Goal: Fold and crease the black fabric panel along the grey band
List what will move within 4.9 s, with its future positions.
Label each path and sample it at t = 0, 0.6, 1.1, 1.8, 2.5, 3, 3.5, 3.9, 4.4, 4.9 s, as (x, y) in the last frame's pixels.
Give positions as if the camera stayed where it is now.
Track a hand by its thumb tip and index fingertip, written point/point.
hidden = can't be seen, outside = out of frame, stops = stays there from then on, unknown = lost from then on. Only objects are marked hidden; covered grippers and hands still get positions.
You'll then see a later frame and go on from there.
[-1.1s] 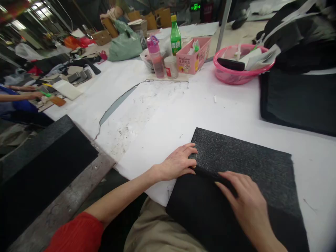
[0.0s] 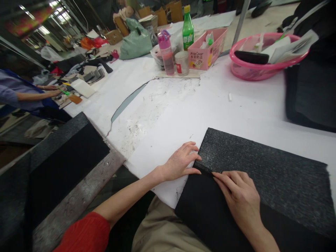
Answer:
black fabric panel: (242, 223) (240, 220) (237, 217) (238, 219) (237, 220) (243, 225) (248, 230) (249, 231) (253, 235) (254, 212)
left hand: (202, 174)/(201, 161) (199, 167)/(198, 168) (197, 170)/(200, 169) (197, 170)/(200, 169) (194, 170)/(199, 168) (199, 176)/(206, 168) (199, 177)/(208, 171) (203, 178)/(210, 173) (211, 184)/(221, 178) (220, 173)/(230, 168)
right hand: (218, 179)/(215, 174) (221, 179)/(212, 172) (221, 179)/(210, 171) (220, 180)/(209, 172) (219, 181)/(208, 172) (217, 181)/(208, 171) (233, 188)/(222, 178) (234, 189)/(222, 179) (246, 196)/(233, 185) (250, 182)/(238, 171)

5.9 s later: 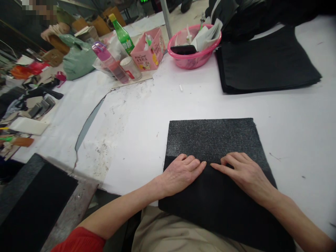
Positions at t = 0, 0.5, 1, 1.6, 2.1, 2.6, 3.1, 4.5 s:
black fabric panel: (219, 198) (221, 198) (223, 198) (222, 197) (221, 197) (221, 198) (227, 226) (219, 219)
left hand: (198, 171)/(206, 163) (204, 171)/(214, 165) (206, 171)/(216, 164) (202, 171)/(204, 169) (202, 173)/(210, 168) (192, 170)/(196, 167) (200, 191)/(208, 183) (182, 188)/(187, 182)
right hand: (224, 169)/(213, 165) (236, 170)/(223, 166) (238, 171)/(228, 164) (222, 168)/(216, 166) (224, 168)/(214, 165) (223, 168)/(213, 163) (229, 188)/(218, 183) (210, 184)/(200, 179)

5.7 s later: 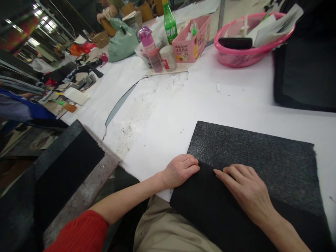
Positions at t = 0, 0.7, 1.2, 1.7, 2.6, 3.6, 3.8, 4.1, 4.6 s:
black fabric panel: (239, 213) (233, 205) (239, 213) (240, 213) (241, 194) (245, 198) (246, 199) stops
left hand: (197, 170)/(199, 170) (201, 181)/(208, 174) (203, 177)/(213, 170) (204, 178)/(216, 171) (213, 164)/(225, 159) (225, 168)/(239, 165) (228, 169)/(240, 165) (232, 171)/(246, 168) (241, 174)/(253, 170)
right hand: (224, 178)/(216, 171) (223, 178)/(215, 172) (228, 179)/(218, 172) (239, 183)/(226, 175) (247, 171)/(235, 163) (258, 176)/(244, 168) (263, 177)/(248, 168) (275, 182)/(258, 172) (277, 183)/(260, 173)

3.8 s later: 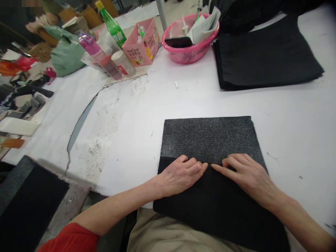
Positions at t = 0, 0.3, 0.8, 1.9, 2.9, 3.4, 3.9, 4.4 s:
black fabric panel: (215, 199) (217, 200) (216, 201) (218, 202) stops
left hand: (197, 172)/(207, 164) (200, 173)/(212, 166) (208, 174)/(218, 166) (221, 177)/(231, 169) (231, 179)/(243, 171) (241, 181)/(251, 173) (248, 182)/(257, 174) (255, 182)/(265, 174)
right hand: (227, 171)/(214, 165) (236, 172)/(222, 167) (238, 173)/(224, 167) (258, 175)/(241, 170) (268, 178)/(255, 172) (275, 179)/(260, 173) (278, 182)/(263, 174) (285, 182)/(269, 174)

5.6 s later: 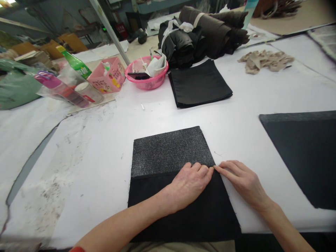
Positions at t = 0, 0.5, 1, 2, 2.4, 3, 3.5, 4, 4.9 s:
black fabric panel: (182, 206) (182, 208) (182, 204) (180, 215) (182, 216) (181, 213) (180, 246) (176, 249) outside
left hand: (206, 179)/(213, 169) (207, 180)/(211, 170) (165, 186)/(172, 175) (134, 194)/(138, 186) (162, 189)/(164, 176) (146, 185)/(147, 187) (119, 239)/(121, 239) outside outside/(147, 246)
right hand: (225, 173)/(215, 167) (225, 178)/(214, 168) (225, 178)/(213, 167) (199, 177)/(202, 176) (200, 185)/(203, 182) (210, 175)/(213, 179) (233, 216)/(232, 210) unknown

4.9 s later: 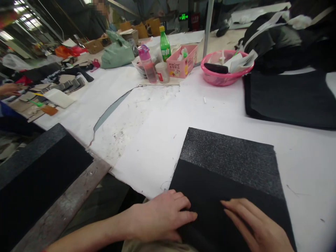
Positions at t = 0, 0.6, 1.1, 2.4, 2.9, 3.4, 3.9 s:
black fabric panel: (197, 246) (184, 232) stops
black fabric panel: (223, 203) (220, 208) (226, 208) stops
left hand: (185, 239)/(199, 216) (207, 177)/(203, 179) (209, 175)/(206, 178) (200, 181)/(201, 180) (200, 178)/(198, 180) (209, 176)/(205, 177) (209, 174)/(208, 175)

